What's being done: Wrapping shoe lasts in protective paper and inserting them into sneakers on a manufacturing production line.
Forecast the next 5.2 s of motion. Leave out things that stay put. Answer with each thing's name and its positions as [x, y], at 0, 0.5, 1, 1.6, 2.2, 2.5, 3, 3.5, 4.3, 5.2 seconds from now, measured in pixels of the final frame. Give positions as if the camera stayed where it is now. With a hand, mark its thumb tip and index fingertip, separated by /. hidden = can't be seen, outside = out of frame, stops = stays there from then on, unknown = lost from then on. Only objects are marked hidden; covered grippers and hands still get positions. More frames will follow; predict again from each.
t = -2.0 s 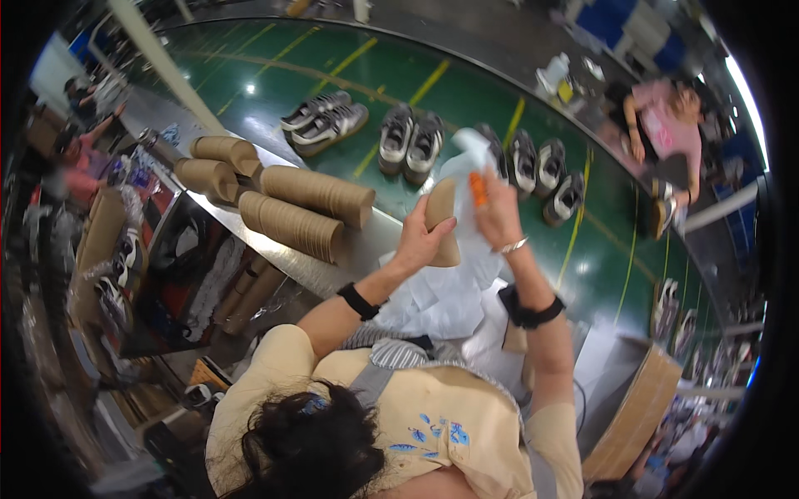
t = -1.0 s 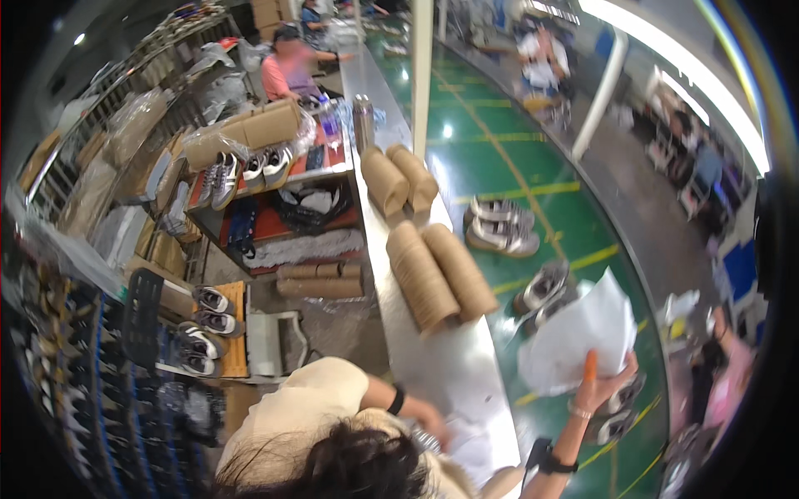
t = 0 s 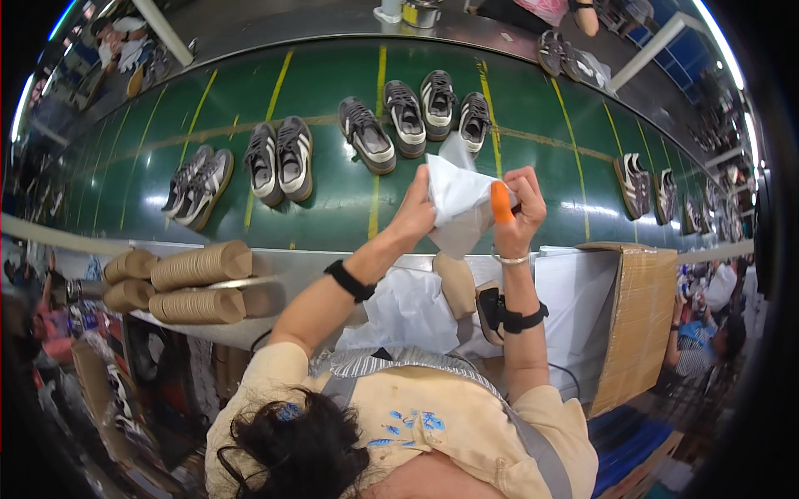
gray striped sneaker: [473, 125] [473, 125] [470, 144] [483, 143] [482, 137] [460, 137] [490, 140] stops
gray striped sneaker: [438, 105] [438, 105] [438, 105] [438, 105] [438, 104] [432, 130] stops
brown cardboard shoe last: [464, 210] [480, 179] [506, 167] hidden hidden hidden hidden hidden hidden hidden
white tissue paper sheet: [459, 197] [477, 174] [503, 164] hidden hidden hidden hidden hidden hidden hidden
white tissue paper sheet: [406, 309] [406, 309] [406, 309] [406, 309] [406, 309] [406, 309] [406, 309] [406, 282] [300, 261] [390, 270]
left hand: [450, 197]/[449, 169] [478, 169]/[480, 162] [483, 128]/[489, 119] [493, 125]/[493, 122] [452, 137]/[456, 126] [419, 170]/[426, 152] [243, 280]/[241, 273] [356, 316]/[356, 308] [229, 255]/[224, 237] [286, 282]/[286, 256]
right hand: [490, 194]/[502, 190] [473, 199]/[491, 173] [507, 164]/[511, 156] [487, 136]/[506, 129] [485, 142]/[497, 127] [463, 136]/[476, 122] [376, 217]/[380, 206] [421, 221]/[421, 219] [234, 263]/[247, 256] [394, 232]/[385, 222]

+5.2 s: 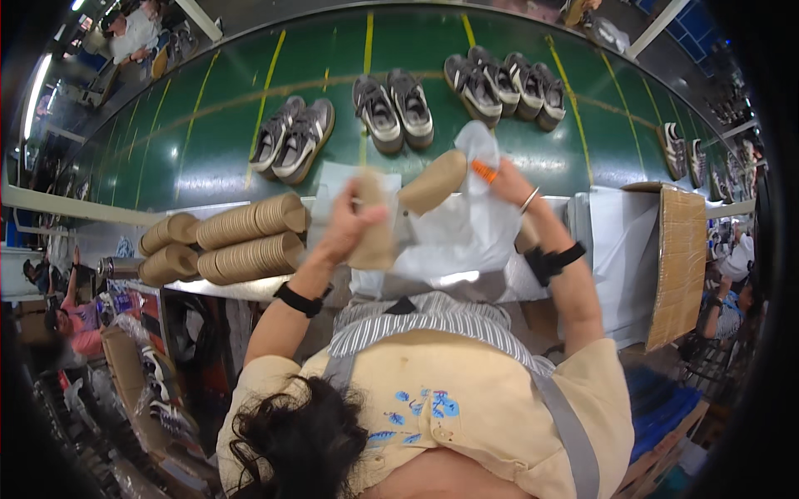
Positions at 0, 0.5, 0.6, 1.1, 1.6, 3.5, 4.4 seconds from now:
white tissue paper sheet: [472, 212] [435, 174] [445, 171] [506, 117] [557, 152] hidden hidden
brown cardboard shoe last: [371, 222] [425, 180] [456, 159] [530, 121] [563, 163] hidden hidden
brown cardboard shoe last: [433, 182] hidden hidden hidden [464, 148] [444, 168] [335, 192]
white tissue paper sheet: [340, 200] [340, 200] [340, 200] [340, 200] [340, 200] [357, 205] [384, 233]
left hand: [385, 219]/[380, 194] [411, 197]/[423, 179] [432, 211]/[445, 189] [528, 152]/[542, 157] [556, 142]/[553, 117] [365, 230]/[356, 210] [335, 194]/[336, 184]
right hand: [480, 172]/[469, 163] [465, 205]/[438, 134] [466, 172]/[483, 97] [538, 109]/[590, 88] [555, 109]/[565, 103] [469, 168]/[462, 164] [401, 240]/[398, 217]

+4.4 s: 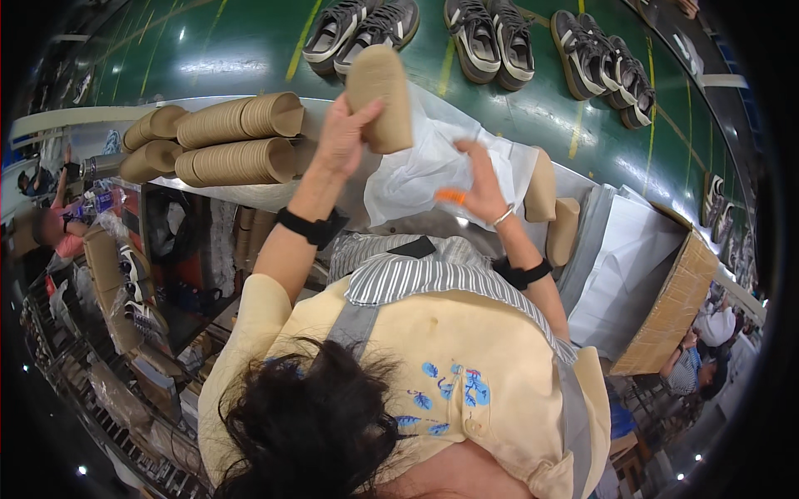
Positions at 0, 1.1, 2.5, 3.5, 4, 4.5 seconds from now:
brown cardboard shoe last: [381, 100] [405, 115] [547, 108] [513, 98] [521, 93] [543, 117]
white tissue paper sheet: [437, 168] [383, 142] [558, 101] [519, 88] [528, 80] [546, 109]
left hand: [388, 106]/[390, 93] [397, 143]/[415, 120] [564, 95]/[555, 69] [511, 25]/[498, 25] [517, 73]/[517, 71] [501, 57]/[500, 41]
right hand: [446, 177]/[449, 149] [419, 134]/[433, 85] [512, 136]/[587, 95] [499, 141]/[547, 95] [499, 122]/[552, 92] [540, 128]/[555, 111]

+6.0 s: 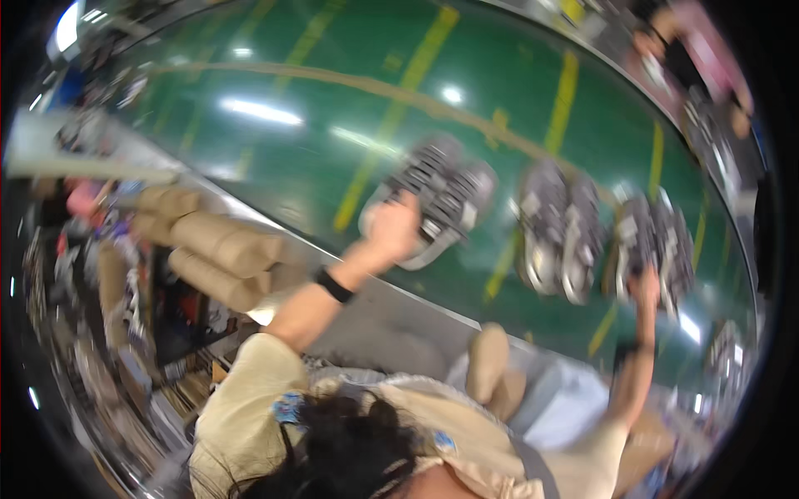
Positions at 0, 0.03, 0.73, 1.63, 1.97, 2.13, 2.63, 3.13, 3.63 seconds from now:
gray striped sneaker: [647, 243] [642, 250] [537, 162] [566, 205] stops
gray striped sneaker: [628, 247] [627, 254] [485, 158] [533, 185] stops
gray striped sneaker: [452, 215] [460, 217] [357, 121] [404, 141] stops
gray striped sneaker: [412, 185] [419, 188] [319, 130] [364, 137] stops
brown cardboard shoe last: hidden hidden hidden [325, 310] [367, 368] [424, 357] [435, 381] stops
brown cardboard shoe last: hidden hidden hidden [264, 315] [345, 392] [366, 368] [479, 452] [597, 434] [585, 432]
white tissue paper sheet: hidden hidden hidden hidden [550, 475] [550, 475] [579, 426] [562, 445] [573, 444]
left hand: [411, 230]/[400, 205] [421, 232]/[413, 205] [348, 128]/[339, 113] [282, 338]/[272, 301] [345, 415]/[384, 385] [379, 385]/[391, 323] [491, 456]/[503, 436] [583, 436]/[598, 434] [578, 440]/[600, 420]
right hand: [633, 279]/[649, 263] [630, 284]/[647, 267] [495, 182]/[515, 175] [321, 338]/[323, 335] [367, 415]/[369, 412] [451, 409]/[454, 402] [592, 434]/[597, 433] [561, 438]/[586, 431] [563, 448]/[574, 443]

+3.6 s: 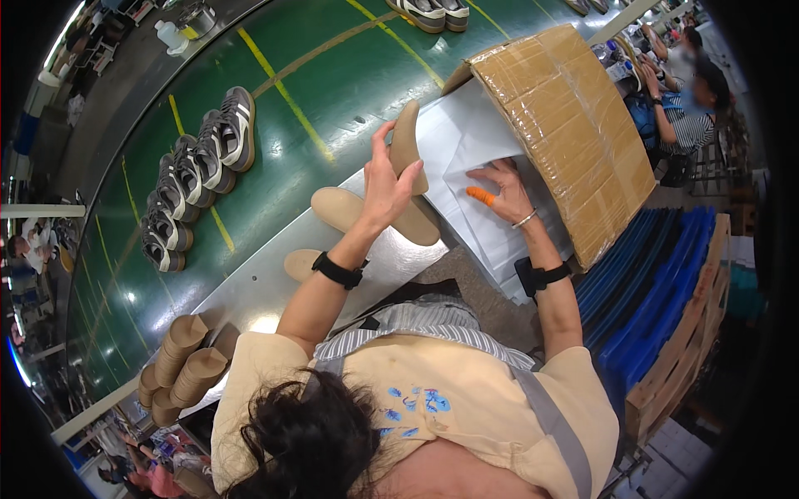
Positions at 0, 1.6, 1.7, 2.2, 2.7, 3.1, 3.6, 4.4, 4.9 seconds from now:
gray striped sneaker: [237, 128] [237, 128] [237, 128] [237, 128] [237, 128] [273, 123] [279, 129] [331, 101] [332, 75]
brown cardboard shoe last: [407, 150] hidden hidden [303, 161] [256, 146] [308, 121] [299, 123] hidden hidden
white tissue paper sheet: [468, 168] [400, 138] [337, 146] [267, 149] [236, 151] [296, 121] [286, 128] hidden hidden
left hand: [419, 160]/[397, 130] [403, 241]/[422, 204] [441, 285]/[462, 233] [322, 156]/[322, 120] [246, 153]/[245, 136] [277, 124]/[276, 107] [274, 118]/[269, 109] [221, 171]/[210, 159] [200, 377]/[178, 360]
right hand: [478, 183]/[479, 169] [381, 106]/[348, 58] [332, 87]/[338, 6] [251, 184]/[249, 150] [268, 174]/[264, 130] [319, 134]/[315, 106] [304, 127]/[312, 107] [316, 107]/[317, 87] [202, 278]/[198, 275]

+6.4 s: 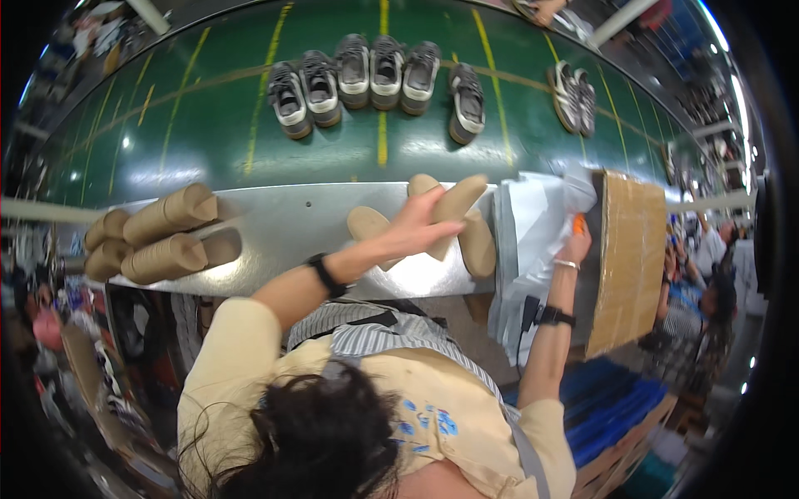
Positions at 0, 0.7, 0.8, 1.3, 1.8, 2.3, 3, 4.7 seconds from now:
gray striped sneaker: [386, 72] [386, 72] [386, 72] [386, 72] [386, 72] [393, 67] [394, 70] [435, 78]
brown cardboard shoe last: [454, 210] [516, 117] [487, 146] [438, 136] [408, 104] [422, 89] hidden hidden
white tissue paper sheet: [547, 231] [456, 121] [439, 106] [428, 121] [402, 103] [417, 88] hidden hidden
left hand: [460, 232]/[460, 205] [499, 209]/[518, 200] [441, 118]/[457, 111] [435, 148]/[454, 119] [369, 110]/[383, 89] [403, 70]/[407, 56] [405, 66]/[407, 56] [506, 229]/[512, 213]
right hand: [573, 216]/[569, 208] [465, 120]/[554, 81] [471, 115]/[570, 110] [434, 94]/[458, 101] [411, 130]/[420, 98] [424, 88]/[429, 84] [412, 73]/[419, 60] [549, 252]/[550, 239]

